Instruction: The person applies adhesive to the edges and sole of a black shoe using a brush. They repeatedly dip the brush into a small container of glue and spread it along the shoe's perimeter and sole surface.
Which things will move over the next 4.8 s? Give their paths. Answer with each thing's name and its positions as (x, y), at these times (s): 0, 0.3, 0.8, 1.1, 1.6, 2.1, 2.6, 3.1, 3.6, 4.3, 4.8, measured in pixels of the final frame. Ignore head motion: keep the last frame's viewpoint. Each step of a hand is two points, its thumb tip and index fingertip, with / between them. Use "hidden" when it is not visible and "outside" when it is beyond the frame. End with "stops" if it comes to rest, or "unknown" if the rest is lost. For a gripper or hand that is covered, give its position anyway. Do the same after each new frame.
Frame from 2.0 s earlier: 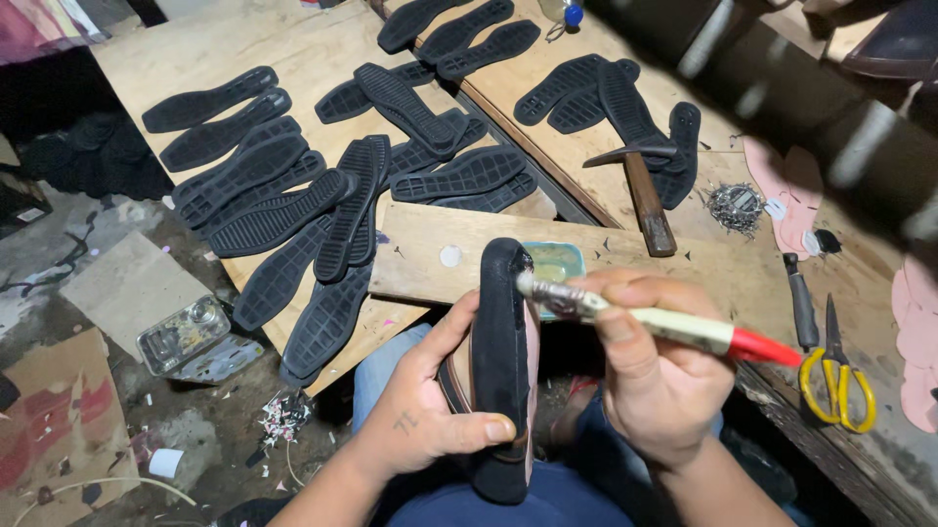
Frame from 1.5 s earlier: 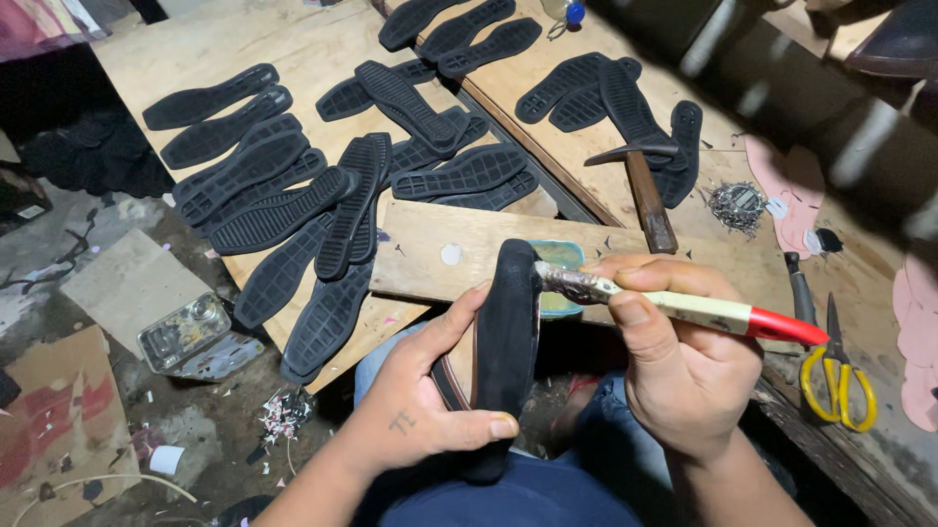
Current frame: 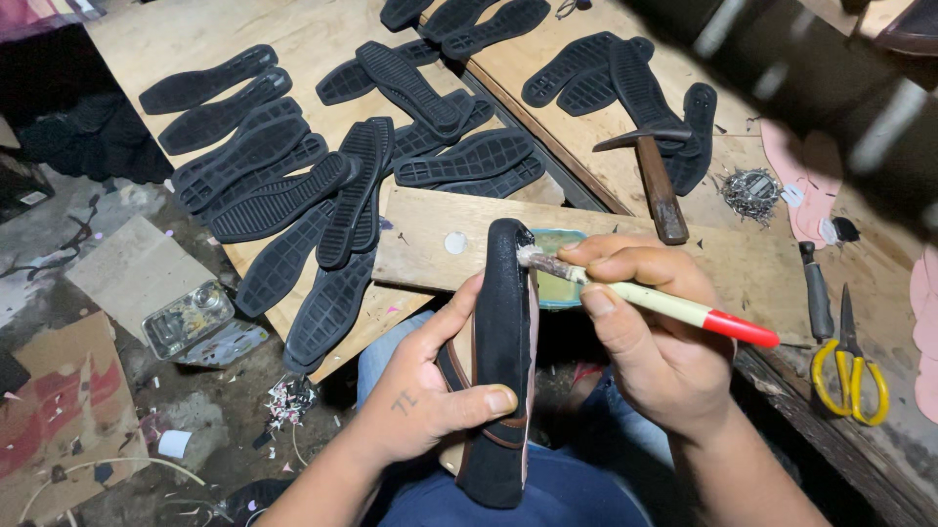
black shoe with brown strap and pink bottom: (498, 360) (488, 356) (475, 359) (473, 372) (478, 378) (477, 386) (484, 377) (481, 379) (447, 385) (422, 366) (409, 361)
cream brush with red-tipped handle: (646, 297) (626, 303) (599, 332) (610, 347) (600, 341) (594, 363) (632, 335) (601, 349) (551, 258) (596, 281) (567, 270)
small teal glue container: (557, 268) (557, 268) (557, 268) (557, 268) (557, 268) (557, 268) (557, 268) (557, 268) (557, 268) (557, 268) (504, 259)
left hand: (506, 401)/(497, 280) (489, 384)/(484, 275) (473, 372)/(477, 271) (470, 375)/(479, 283) (479, 379)/(485, 285) (467, 373)/(480, 291) (488, 393)/(487, 291) (484, 390)/(483, 295) (405, 360)/(442, 324) (364, 352)/(444, 332) (355, 354)/(426, 334)
right hand: (596, 299)/(601, 268) (578, 307)/(581, 279) (556, 338)/(556, 313) (562, 350)/(562, 329) (559, 343)/(558, 318) (554, 370)/(551, 345) (585, 338)/(590, 312) (562, 355)/(559, 332) (539, 268)/(548, 257) (595, 280)/(587, 271) (556, 275)/(559, 264)

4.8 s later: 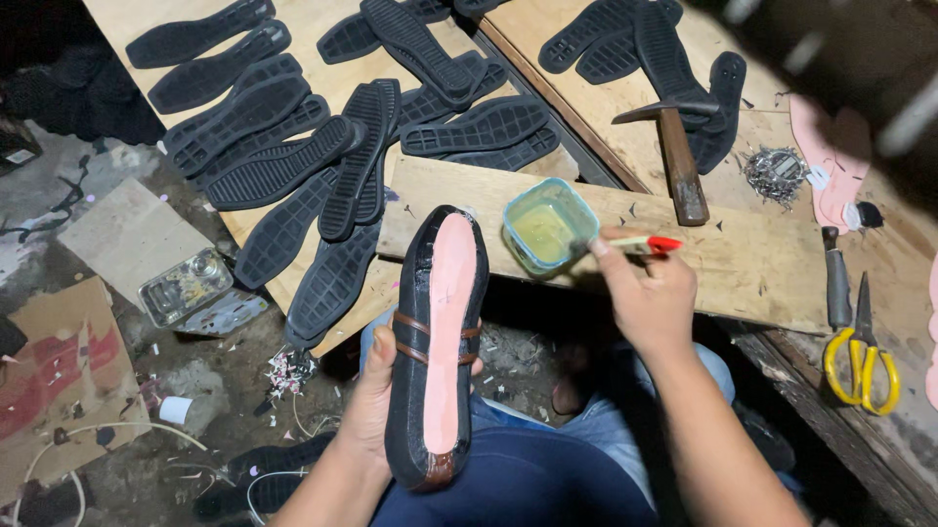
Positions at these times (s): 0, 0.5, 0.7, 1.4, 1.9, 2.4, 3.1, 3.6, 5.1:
black shoe with brown strap and pink bottom: (437, 347) (503, 373) (546, 375) (539, 355) (527, 348) (531, 330) (524, 325) (519, 322) (504, 322)
cream brush with red-tipped handle: (623, 244) (695, 278) (731, 314) (728, 275) (693, 298) (672, 313) (658, 338) (655, 336) (629, 348)
left hand: (374, 338)/(455, 315) (470, 380)/(494, 302) (527, 398)/(528, 307) (528, 380)/(521, 294) (524, 361)/(513, 287) (526, 333)/(516, 273) (517, 324)/(509, 271) (515, 337)/(498, 271) (500, 335)/(489, 278)
right hand: (611, 249)/(613, 237) (685, 281)/(670, 265) (684, 314)/(682, 287) (680, 286)/(677, 262) (650, 309)/(646, 282) (628, 323)/(624, 299) (610, 351)/(616, 323) (611, 353)/(607, 332) (579, 358)/(584, 332)

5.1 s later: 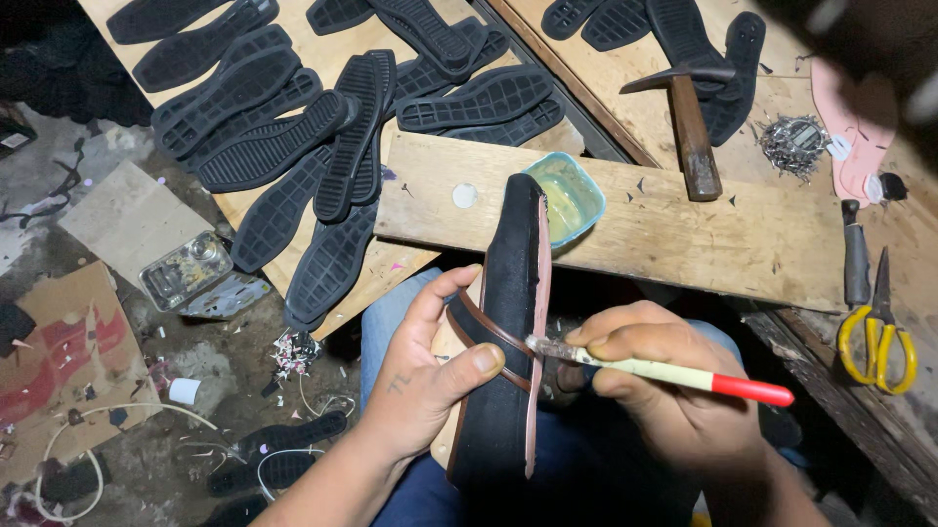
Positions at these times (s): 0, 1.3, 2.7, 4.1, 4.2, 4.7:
black shoe with brown strap and pink bottom: (501, 332) (441, 316) (481, 371) (474, 341) stops
cream brush with red-tipped handle: (660, 372) (571, 189) (657, 441) (598, 479) (621, 464) (614, 470)
left hand: (495, 352)/(483, 277) (387, 311)/(441, 278) (454, 380)/(455, 310) (454, 356)/(440, 290) (454, 357)/(440, 291) (453, 367)/(425, 292)
right hand: (594, 383)/(601, 350) (549, 208)/(559, 192) (582, 447)/(593, 415) (535, 439)/(565, 424) (542, 439)/(568, 416) (544, 439)/(569, 411)

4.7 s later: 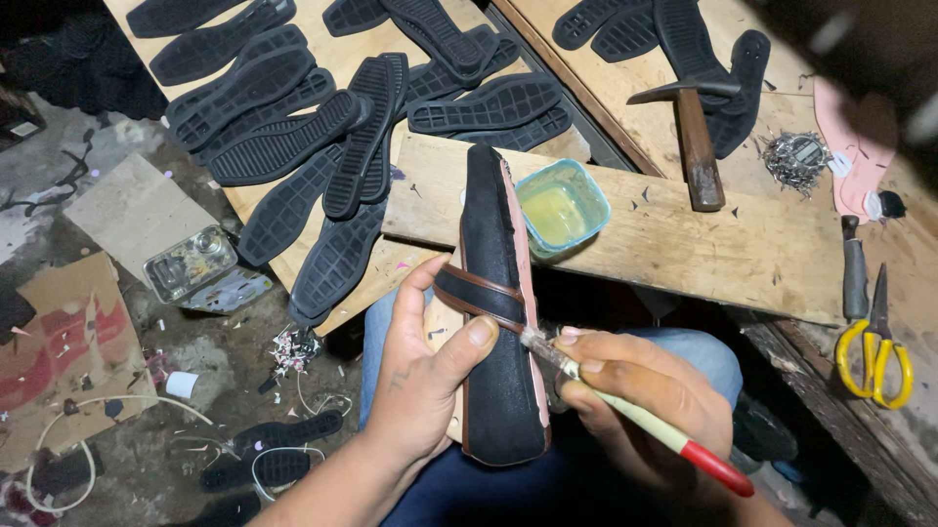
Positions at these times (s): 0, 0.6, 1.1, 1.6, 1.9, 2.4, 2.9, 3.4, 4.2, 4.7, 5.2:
black shoe with brown strap and pink bottom: (498, 305) (494, 295) (505, 309) (507, 320) (499, 322) (495, 317) (491, 312) (491, 317) (514, 343) (422, 307) (391, 284)
cream brush with red-tipped handle: (636, 414) (628, 416) (669, 387) (669, 413) (655, 414) (653, 447) (636, 417) (649, 449) (662, 267) (612, 273) (558, 188)
left hand: (486, 327)/(456, 264) (484, 323)/(449, 259) (498, 331)/(472, 266) (492, 336)/(473, 273) (484, 334)/(469, 277) (478, 323)/(469, 278) (474, 312)/(473, 274) (470, 309)/(474, 281) (480, 351)/(504, 293) (373, 299)/(425, 293) (293, 315)/(352, 272)
right hand: (570, 391)/(596, 361) (563, 399)/(588, 372) (604, 397)/(612, 378) (599, 399)/(617, 378) (591, 408)/(609, 382) (582, 444)/(595, 416) (572, 410)/(585, 383) (580, 446)/(596, 416) (617, 272)/(619, 253) (580, 280)/(572, 265) (541, 202)/(554, 186)

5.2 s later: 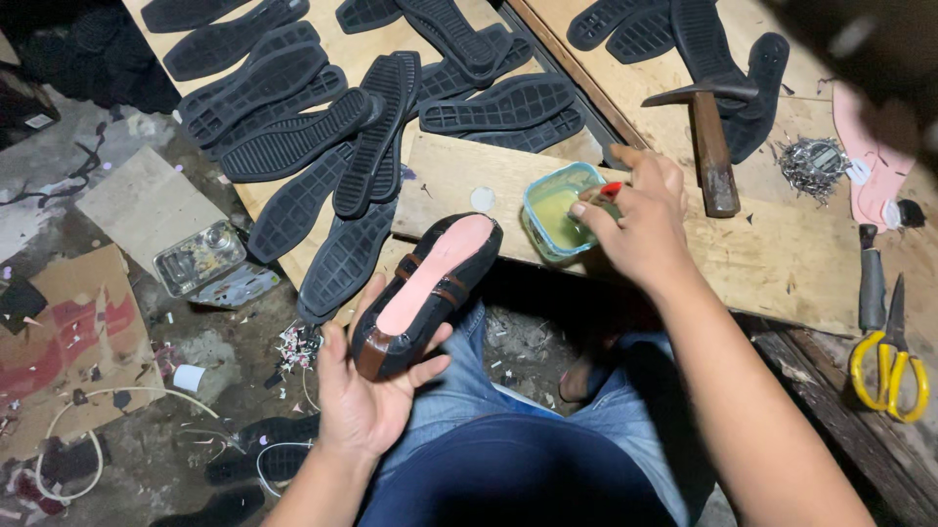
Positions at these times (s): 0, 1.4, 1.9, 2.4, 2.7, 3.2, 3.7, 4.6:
black shoe with brown strap and pink bottom: (427, 296) (590, 411) (597, 456) (601, 493) (605, 486) (606, 491) (609, 504) (568, 465)
cream brush with red-tipped handle: (595, 199) outside outside outside outside outside outside outside
left hand: (330, 328)/(385, 282) (588, 507)/(559, 462) outside outside outside outside/(592, 521) outside/(596, 476) outside/(569, 410)
right hand: (578, 213)/(591, 197) outside outside outside outside outside outside outside

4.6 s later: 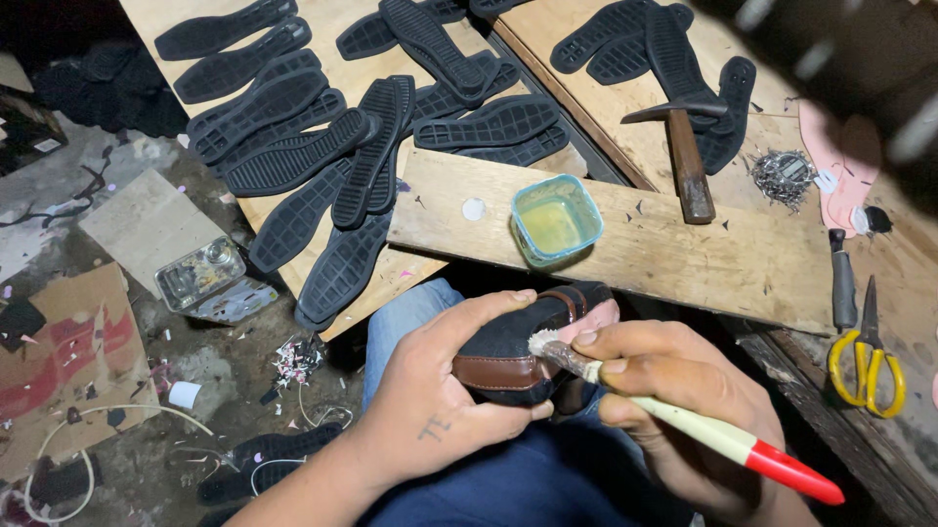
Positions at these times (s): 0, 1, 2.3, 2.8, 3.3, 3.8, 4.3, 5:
black shoe with brown strap and pink bottom: (531, 343) (512, 323) (523, 334) (522, 335) (549, 325) (560, 284) (543, 287) (536, 289)
cream brush with red-tipped handle: (684, 420) (645, 365) (632, 336) (637, 337) (713, 342) (690, 393) (662, 396) (655, 385)
left hand: (540, 417)/(530, 301) (539, 379)/(526, 293) (535, 355)/(536, 301) (533, 355)/(532, 302) (547, 377)/(536, 295) (564, 357)/(557, 297) (554, 356)/(542, 298) (549, 355)/(534, 292)
right hand: (601, 410)/(618, 374) (586, 359)/(593, 329) (584, 339)/(586, 312) (594, 343)/(589, 322) (668, 346)/(671, 330) (631, 379)/(652, 351) (607, 377)/(623, 356) (604, 363)/(614, 348)

